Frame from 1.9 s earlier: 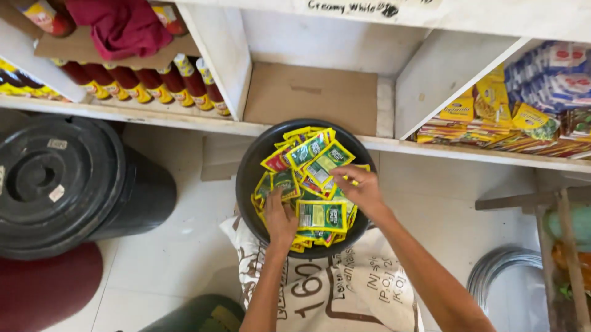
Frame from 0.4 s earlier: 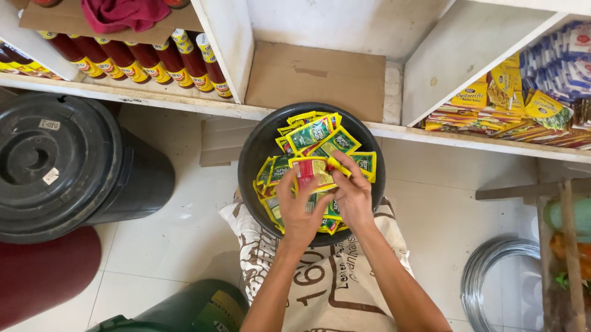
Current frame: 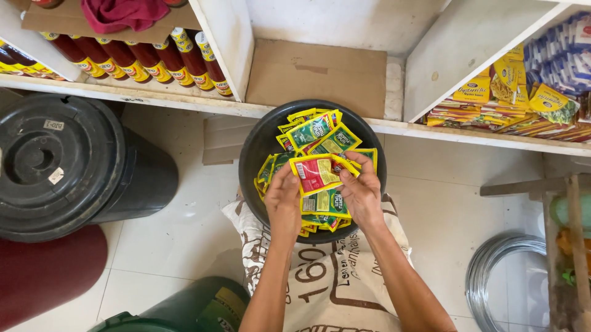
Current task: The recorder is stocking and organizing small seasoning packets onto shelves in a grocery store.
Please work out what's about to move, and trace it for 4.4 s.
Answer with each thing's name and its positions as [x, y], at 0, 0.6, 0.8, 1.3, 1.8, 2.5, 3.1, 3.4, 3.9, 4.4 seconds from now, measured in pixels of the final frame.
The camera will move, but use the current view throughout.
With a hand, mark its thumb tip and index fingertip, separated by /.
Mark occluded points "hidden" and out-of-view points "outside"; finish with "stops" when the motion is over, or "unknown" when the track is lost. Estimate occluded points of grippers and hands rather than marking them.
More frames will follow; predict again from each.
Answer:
red and yellow Datu Puti sachet: [319, 172] [323, 181] [322, 183] [326, 187] [323, 191] [318, 190] [342, 193] [336, 192] [338, 190] [338, 178]
left hand: [296, 178]/[295, 162] [293, 182]/[289, 179] [294, 184]/[290, 181] [295, 186]/[292, 183] [294, 187]/[293, 185] [286, 184]/[284, 181] [309, 192]/[323, 187] [327, 200]/[324, 186] [323, 188]/[322, 182] [323, 177]/[323, 171]
right hand: [344, 172]/[346, 153] [349, 175]/[347, 174] [356, 168]/[351, 170] [352, 172]/[355, 169] [348, 177]/[357, 158] [345, 185]/[346, 181] [346, 180]/[346, 178] [347, 189]/[342, 178] [348, 201]/[346, 167] [352, 199]/[347, 171]

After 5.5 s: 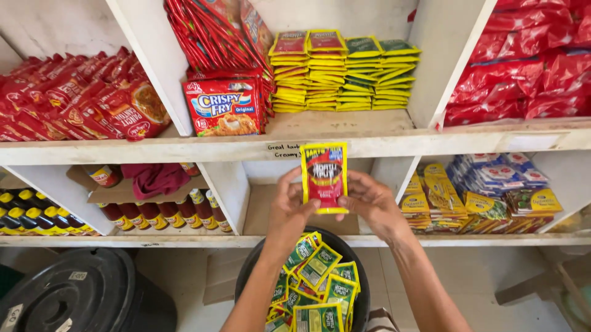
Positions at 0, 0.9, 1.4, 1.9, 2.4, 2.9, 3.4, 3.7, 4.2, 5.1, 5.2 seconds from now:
red and yellow Datu Puti sachet: [324, 177] [289, 34] [290, 47] [289, 50] [288, 51] [288, 51] [286, 52] hidden hidden hidden hidden
left hand: [320, 203]/[304, 168] [276, 56]/[276, 40] [274, 61]/[276, 54] [273, 66]/[275, 54] [276, 66]/[278, 62] [281, 66]/[277, 58] [279, 77]/[283, 55] [295, 151]/[294, 131] [281, 282]/[282, 272] [272, 313]/[273, 290] [274, 312]/[276, 294]
right hand: [339, 200]/[335, 174] [301, 45]/[308, 27] [302, 50]/[301, 44] [298, 42]/[299, 43] [294, 44]/[293, 40] [296, 25]/[302, 44] [312, 33]/[314, 42] [321, 97]/[318, 89] [318, 237]/[314, 236] [319, 326]/[318, 320] [319, 328]/[317, 322]

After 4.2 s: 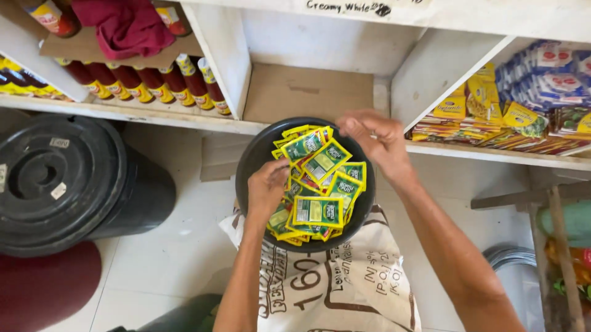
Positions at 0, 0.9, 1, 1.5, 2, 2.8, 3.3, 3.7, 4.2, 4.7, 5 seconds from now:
red and yellow Datu Puti sachet: hidden hidden hidden hidden [275, 191] [305, 185] [317, 184] [325, 183] [326, 179] [326, 184] [328, 184]
left hand: [287, 172]/[289, 161] [271, 198]/[274, 177] [273, 197]/[276, 181] [278, 194]/[277, 187] [270, 189]/[268, 196] [302, 204]/[291, 188] [317, 212]/[302, 182] [323, 217]/[309, 180] [313, 193]/[306, 178] [314, 194]/[311, 186] [320, 195]/[313, 182]
right hand: [347, 127]/[341, 125] [322, 217]/[321, 212] [321, 218]/[320, 213] [322, 214]/[322, 209] [325, 209]/[325, 205] [331, 178]/[328, 173] [347, 171]/[344, 166] [354, 164]/[352, 160] [341, 185]/[337, 175] [342, 187]/[340, 177] [345, 186]/[343, 176]

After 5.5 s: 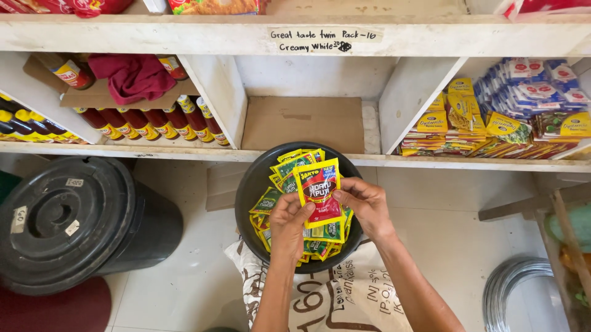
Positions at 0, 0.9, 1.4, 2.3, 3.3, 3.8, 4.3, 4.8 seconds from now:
red and yellow Datu Puti sachet: [319, 193] [325, 173] [335, 155] [333, 152] [324, 155] stops
left hand: [313, 205]/[305, 195] [316, 188]/[308, 175] [324, 169]/[317, 158] [320, 167]/[312, 155] [314, 174]/[305, 162] [313, 170]/[304, 159] [313, 163]/[304, 154] [311, 164]/[303, 153]
right hand: [336, 193]/[333, 185] [346, 175]/[342, 162] [357, 159]/[352, 146] [357, 156]/[351, 142] [349, 159]/[344, 145] stops

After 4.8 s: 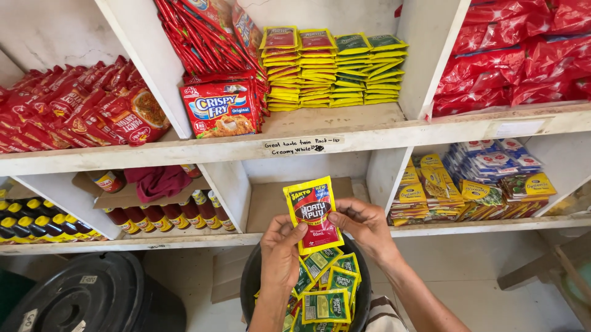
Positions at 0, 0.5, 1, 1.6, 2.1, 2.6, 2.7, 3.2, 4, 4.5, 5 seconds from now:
red and yellow Datu Puti sachet: [314, 215] [310, 216] [312, 216] [313, 213] [320, 196] [333, 115] [330, 93] [321, 31] [319, 47] [315, 43] hidden
left hand: [304, 226]/[298, 218] [300, 227]/[293, 220] [300, 226]/[295, 218] [299, 222]/[297, 217] [308, 208]/[304, 200] [315, 145]/[305, 119] [313, 125]/[306, 101] [299, 79]/[293, 62] [298, 87]/[278, 57] [301, 115]/[286, 86] [301, 262]/[295, 248]
right hand: [333, 217]/[327, 207] [329, 219]/[324, 207] [331, 217]/[326, 208] [333, 213]/[329, 207] [332, 213]/[331, 191] [348, 130]/[346, 110] [346, 108]/[343, 91] [330, 30]/[327, 21] [317, 58]/[317, 46] [319, 67]/[319, 43] [348, 213]/[347, 207]

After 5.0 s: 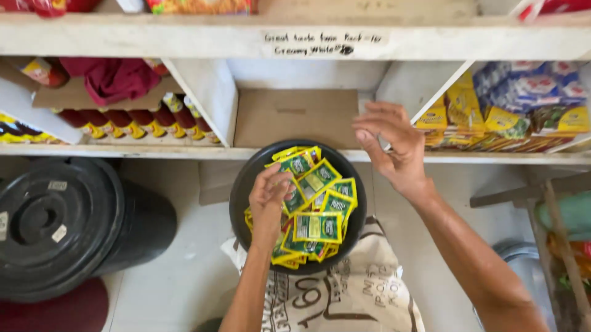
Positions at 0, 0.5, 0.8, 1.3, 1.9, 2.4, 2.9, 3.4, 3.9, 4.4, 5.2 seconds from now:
green and yellow Datu Puti sachet: [318, 227] [318, 227] [312, 221] [317, 221] [312, 222] [318, 219] [320, 217] [325, 223] [320, 216] [312, 220] [324, 209]
left hand: [287, 183]/[281, 167] [270, 229]/[261, 219] [271, 224]/[265, 215] [310, 218]/[296, 200] [300, 220]/[297, 215] [299, 218]/[299, 210] [295, 218]/[294, 210] [325, 236]/[313, 207] [322, 225]/[317, 212] [309, 228]/[297, 211] [316, 220]/[309, 202]
right hand: [357, 133]/[357, 124] [334, 217]/[332, 209] [333, 218]/[330, 210] [334, 216]/[329, 206] [329, 217]/[333, 201] [332, 218]/[335, 203] [333, 215]/[338, 199] [328, 220]/[328, 216] [338, 220]/[341, 204] [323, 232]/[321, 229] [337, 223]/[335, 219]

